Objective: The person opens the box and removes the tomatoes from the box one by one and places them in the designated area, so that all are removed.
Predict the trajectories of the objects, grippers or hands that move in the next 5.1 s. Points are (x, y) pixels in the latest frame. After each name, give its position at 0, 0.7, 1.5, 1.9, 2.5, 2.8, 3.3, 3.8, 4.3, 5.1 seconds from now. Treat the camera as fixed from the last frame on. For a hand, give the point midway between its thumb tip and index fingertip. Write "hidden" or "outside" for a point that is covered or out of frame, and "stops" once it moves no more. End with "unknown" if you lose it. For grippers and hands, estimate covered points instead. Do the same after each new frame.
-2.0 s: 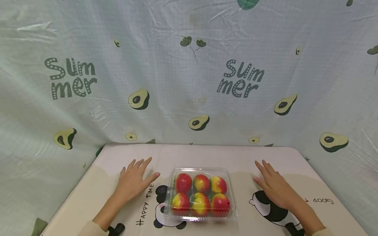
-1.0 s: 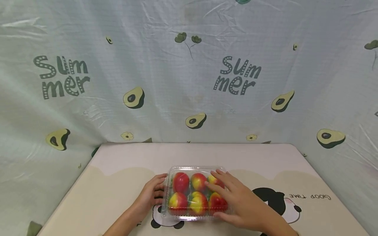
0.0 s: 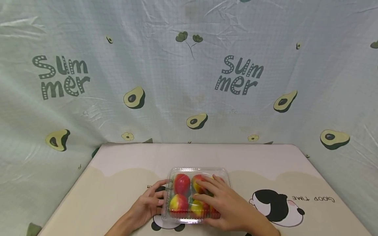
left hand: (165, 190) (164, 192) (164, 194) (164, 198) stops

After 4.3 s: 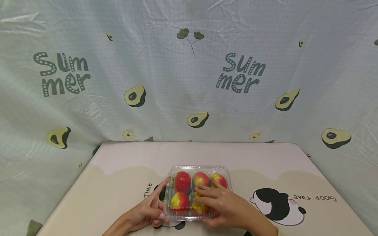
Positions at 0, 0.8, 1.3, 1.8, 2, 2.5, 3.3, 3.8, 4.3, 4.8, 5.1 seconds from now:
right hand: (195, 212) (195, 212) (195, 212) (196, 211) (196, 211) (197, 211) (202, 208) (206, 207) (208, 207) stops

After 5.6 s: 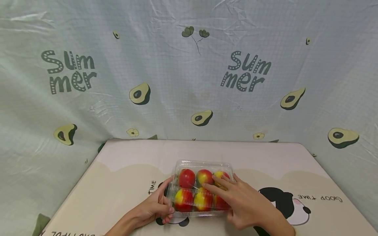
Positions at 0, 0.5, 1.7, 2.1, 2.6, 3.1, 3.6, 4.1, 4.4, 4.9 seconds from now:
clear plastic clamshell box: (203, 187) (203, 187) (204, 187) (205, 186) (204, 181) (204, 179) (205, 178) (205, 175) stops
right hand: (212, 199) (212, 198) (214, 192) (215, 176) (215, 152) (215, 141) (215, 136) (217, 130) (218, 128) (221, 122)

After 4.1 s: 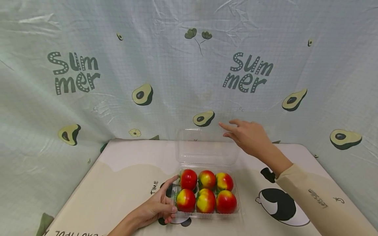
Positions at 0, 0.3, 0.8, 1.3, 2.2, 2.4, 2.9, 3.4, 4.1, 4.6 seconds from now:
right hand: (219, 131) (220, 128) (223, 123) (225, 123) (224, 122) (224, 122) (224, 126) (225, 134) (224, 140) (222, 145)

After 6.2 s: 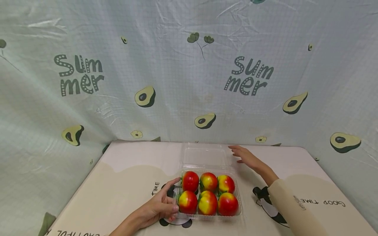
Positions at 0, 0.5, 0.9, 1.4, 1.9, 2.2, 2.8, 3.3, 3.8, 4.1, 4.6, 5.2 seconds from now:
red and yellow tomato: (226, 184) (226, 184) (226, 184) (226, 184) (226, 184) (226, 184) (226, 183) (225, 183) (226, 181) (228, 179) (229, 175) (236, 170)
right hand: (228, 149) (233, 153) (231, 163) (225, 183) (220, 183) (219, 184) (221, 186) (220, 186) (221, 183) (223, 181) (226, 178) (233, 171)

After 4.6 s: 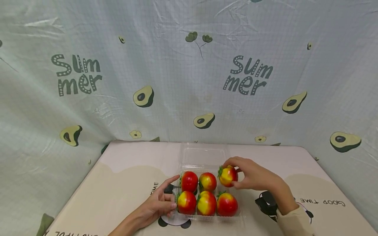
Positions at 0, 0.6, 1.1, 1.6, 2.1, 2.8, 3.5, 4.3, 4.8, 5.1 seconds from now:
red and yellow tomato: (228, 176) (235, 170) (239, 164) (243, 158) (246, 155) (250, 154) (251, 156) (250, 161) stops
right hand: (225, 178) (232, 171) (236, 165) (241, 161) (244, 155) (247, 153) (249, 155) (248, 160) stops

